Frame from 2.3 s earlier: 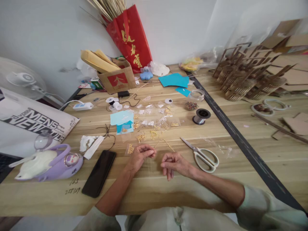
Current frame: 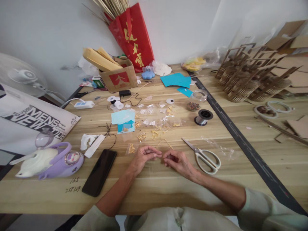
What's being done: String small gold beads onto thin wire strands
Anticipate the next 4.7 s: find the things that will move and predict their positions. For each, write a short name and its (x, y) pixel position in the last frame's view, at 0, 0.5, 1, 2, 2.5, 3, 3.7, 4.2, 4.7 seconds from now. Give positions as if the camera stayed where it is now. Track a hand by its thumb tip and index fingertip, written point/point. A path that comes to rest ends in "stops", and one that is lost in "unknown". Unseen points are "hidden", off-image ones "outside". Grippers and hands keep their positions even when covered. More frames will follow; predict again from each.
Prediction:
left hand: (159, 155)/(157, 153) (159, 155)/(158, 153) (161, 156)/(157, 154) (162, 155)/(160, 153) (165, 155)/(162, 154) (164, 156)/(165, 155) stops

